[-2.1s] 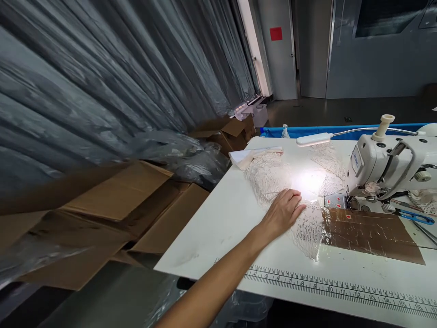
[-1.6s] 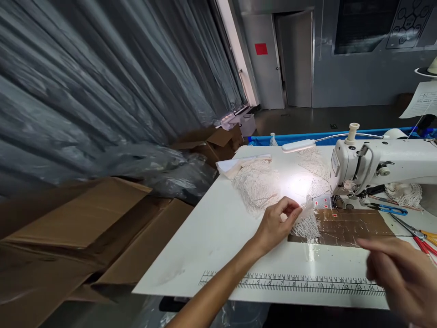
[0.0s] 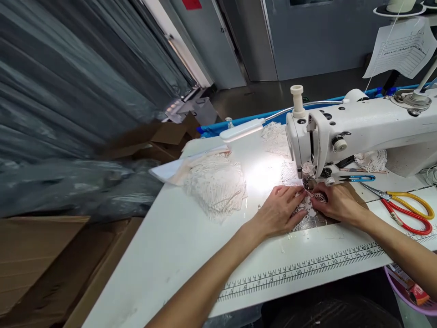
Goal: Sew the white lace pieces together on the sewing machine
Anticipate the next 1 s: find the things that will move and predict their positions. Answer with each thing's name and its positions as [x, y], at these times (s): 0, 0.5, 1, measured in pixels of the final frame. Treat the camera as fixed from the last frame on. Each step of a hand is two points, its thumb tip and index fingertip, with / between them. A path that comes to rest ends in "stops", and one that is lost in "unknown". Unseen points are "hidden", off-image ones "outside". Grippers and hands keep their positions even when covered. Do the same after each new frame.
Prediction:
white lace piece: [305, 214] [294, 213] [291, 210]
left hand: [306, 211]/[309, 194] [305, 209]/[310, 203] [296, 192]/[295, 180]
right hand: [311, 198]/[311, 195] [309, 207]/[303, 207] [313, 185]/[317, 192]

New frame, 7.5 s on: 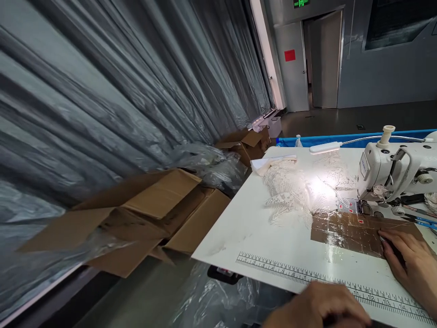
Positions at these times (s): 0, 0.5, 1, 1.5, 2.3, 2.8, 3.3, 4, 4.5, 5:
white lace piece: [325, 196] [325, 196] [325, 196] [325, 196] [334, 189] [328, 215] [337, 233] [334, 226] [334, 218] [337, 222]
white lace piece: [287, 202] [279, 192] [288, 185] [295, 185] [285, 186] stops
left hand: outside/[365, 318] [264, 174]/[264, 178] [313, 185]/[311, 184] [309, 180]/[310, 185] [341, 202]/[347, 194] [330, 224]/[326, 231] [353, 249]/[348, 225] [338, 218]/[336, 225] [347, 221]/[342, 212] [346, 223]/[346, 223]
right hand: [383, 245]/[376, 233] [384, 246]/[376, 231] [387, 242]/[376, 230] [387, 244]/[377, 231] [386, 242]/[375, 231] [396, 236]/[388, 229] [392, 237]/[386, 227] [348, 221]/[343, 219] [349, 214]/[347, 218] [353, 215]/[349, 214]

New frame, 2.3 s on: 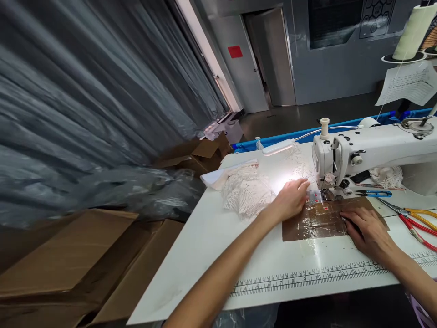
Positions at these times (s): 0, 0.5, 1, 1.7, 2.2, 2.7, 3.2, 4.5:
white lace piece: [298, 185] [297, 212] [305, 228] [303, 221] [302, 214] [305, 216] [297, 219] [296, 241]
left hand: [306, 196]/[310, 187] [299, 221]/[296, 229] [319, 239]/[313, 217] [303, 214]/[304, 220] [312, 213]/[308, 206] [312, 216]/[313, 215] [310, 218]/[313, 218] [325, 254]/[332, 262]
right hand: [346, 221]/[338, 214] [353, 213]/[347, 209] [351, 215]/[346, 208] [314, 213]/[311, 212] [314, 205]/[314, 209] [318, 205]/[315, 206] [365, 194]/[359, 189] [322, 215]/[337, 229]

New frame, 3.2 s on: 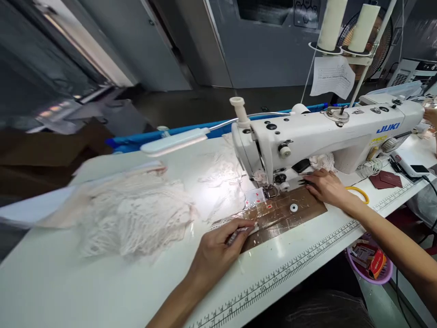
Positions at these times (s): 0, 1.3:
white lace piece: [232, 232] [232, 262]
left hand: [248, 228]/[253, 225] [268, 265]/[278, 267]
right hand: [308, 184]/[303, 179] [265, 217]/[283, 227]

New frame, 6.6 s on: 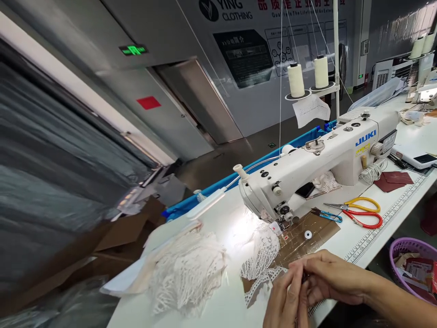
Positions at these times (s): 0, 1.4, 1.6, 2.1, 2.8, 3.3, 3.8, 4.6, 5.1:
bobbin with white thread: [308, 234] [308, 234] [308, 234] [308, 234] [308, 232] [322, 227] [306, 262] hidden hidden
metal bobbin case: hidden [328, 253] [327, 256] [325, 256] [325, 256] [320, 256] [303, 263] [300, 271] [297, 270]
right hand: [297, 261]/[288, 285] [325, 228]/[304, 219] [327, 223]/[307, 212] [309, 143]/[307, 131] [308, 239]/[298, 226] [316, 229]/[314, 228] [303, 263]/[303, 255] [310, 267]/[316, 270] [296, 253]/[303, 254]

